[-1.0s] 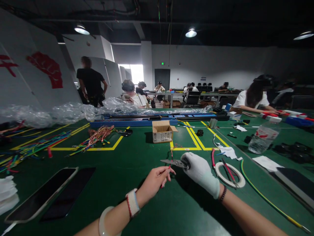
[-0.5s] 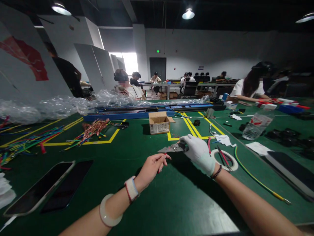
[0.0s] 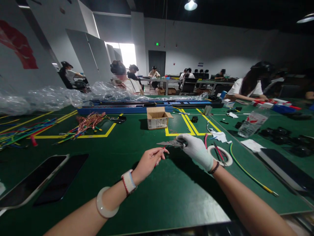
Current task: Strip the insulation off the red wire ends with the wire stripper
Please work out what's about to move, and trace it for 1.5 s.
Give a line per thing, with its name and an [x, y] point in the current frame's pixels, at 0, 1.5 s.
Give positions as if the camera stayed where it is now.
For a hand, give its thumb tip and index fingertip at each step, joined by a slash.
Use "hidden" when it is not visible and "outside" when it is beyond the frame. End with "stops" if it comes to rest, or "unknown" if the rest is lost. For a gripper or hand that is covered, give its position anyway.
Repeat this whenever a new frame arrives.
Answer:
grey-handled wire stripper: [177, 144] [156, 151]
red wire with exposed copper: [164, 148] [134, 130]
left hand: [166, 150]/[169, 153] [137, 135]/[139, 134]
right hand: [182, 144]/[177, 141] [153, 151]/[146, 157]

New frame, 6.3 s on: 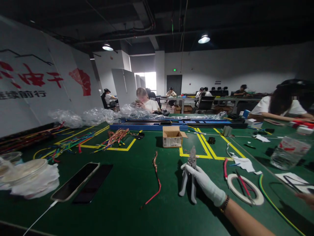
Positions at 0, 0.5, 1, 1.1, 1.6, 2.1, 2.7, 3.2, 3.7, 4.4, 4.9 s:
grey-handled wire stripper: [192, 165] [195, 159] [192, 160] [192, 160] [192, 162] [194, 162] [191, 166] [190, 168] [186, 170] [191, 169] [190, 169]
red wire with exposed copper: [158, 180] [158, 180] [158, 180] [158, 180] [155, 174] [164, 154] [169, 159] [171, 163] [170, 158] [172, 160] [172, 160]
right hand: [186, 166]/[181, 168] [187, 161]/[186, 159] [185, 166]/[184, 157] [184, 168]/[184, 158] [183, 169]/[180, 164] [190, 167]/[186, 160] [200, 171]/[192, 160] [197, 172]/[190, 163] [187, 175]/[192, 181] [194, 172]/[190, 166] [193, 172]/[191, 168]

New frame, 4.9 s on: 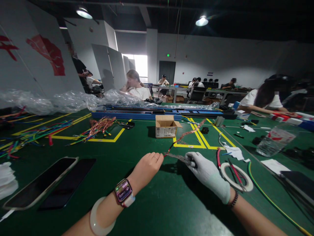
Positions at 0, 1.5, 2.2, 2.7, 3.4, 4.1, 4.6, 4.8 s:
grey-handled wire stripper: [187, 161] [187, 161] [186, 159] [186, 160] [186, 162] [191, 153] [196, 150] [194, 152]
left hand: [156, 161]/[163, 158] [164, 158]/[167, 163] [167, 163]/[168, 165] [168, 162]/[163, 165] [167, 161]/[163, 164] [164, 157]/[165, 162] [169, 161]/[168, 165] [169, 162]/[167, 166]
right hand: [190, 163]/[187, 159] [190, 163]/[189, 163] [194, 163]/[189, 155] [192, 163]/[189, 156] [188, 164]/[190, 165] [192, 158]/[191, 154] [190, 156]/[188, 153] [190, 157]/[188, 153]

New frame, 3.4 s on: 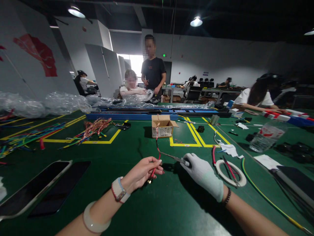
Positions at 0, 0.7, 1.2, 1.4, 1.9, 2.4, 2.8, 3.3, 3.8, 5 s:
grey-handled wire stripper: [182, 161] [186, 152] [192, 148] [189, 150] [187, 155] [186, 154] [184, 156] [184, 156] [186, 154] [185, 153]
left hand: [163, 160]/[159, 164] [160, 157]/[160, 162] [164, 161]/[163, 165] [164, 161]/[163, 165] [165, 162]/[162, 167] [168, 166]/[164, 170] [168, 166]/[164, 170] [169, 165]/[165, 171] [168, 164]/[164, 169] [164, 161]/[162, 166]
right hand: [184, 163]/[186, 164] [187, 157]/[186, 152] [186, 155]/[184, 152] [185, 156]/[184, 152] [180, 165]/[180, 155] [190, 157]/[189, 146] [192, 157]/[187, 144] [193, 156]/[190, 148] [196, 156]/[192, 148] [187, 159]/[187, 148]

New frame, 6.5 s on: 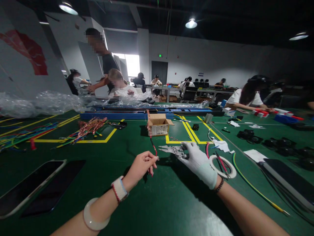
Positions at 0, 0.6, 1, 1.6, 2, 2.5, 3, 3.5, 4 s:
grey-handled wire stripper: [179, 151] [176, 156] [179, 155] [178, 156] [177, 157] [176, 160] [178, 154] [183, 153] [187, 147]
red wire with exposed copper: [156, 153] [156, 151] [159, 151] [158, 152] [160, 151] [160, 153] [162, 148] [164, 150] [161, 149]
left hand: [160, 157]/[156, 161] [158, 158]/[154, 162] [160, 155]/[163, 161] [159, 157]/[162, 160] [161, 157]/[164, 161] [161, 158]/[164, 160] [160, 156]/[163, 156] [159, 155]/[161, 157] [159, 155]/[161, 159]
right hand: [178, 155]/[182, 146] [175, 160]/[178, 154] [175, 158]/[181, 159] [177, 158]/[181, 156] [175, 163]/[183, 171] [174, 167]/[181, 176] [176, 159]/[183, 164] [187, 155]/[181, 150] [192, 149]/[188, 134]

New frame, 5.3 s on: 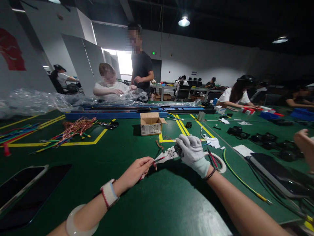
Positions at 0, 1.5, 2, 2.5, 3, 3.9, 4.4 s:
left hand: [156, 161]/[156, 168] [156, 162]/[157, 168] [156, 161]/[159, 164] [155, 163]/[158, 164] [157, 163]/[160, 165] [157, 164]/[160, 167] [159, 167]/[163, 171]
right hand: [181, 149]/[175, 140] [176, 152]/[174, 136] [178, 152]/[174, 140] [174, 154]/[172, 139] [179, 151]/[174, 145] [177, 155]/[175, 152] [177, 151]/[170, 143]

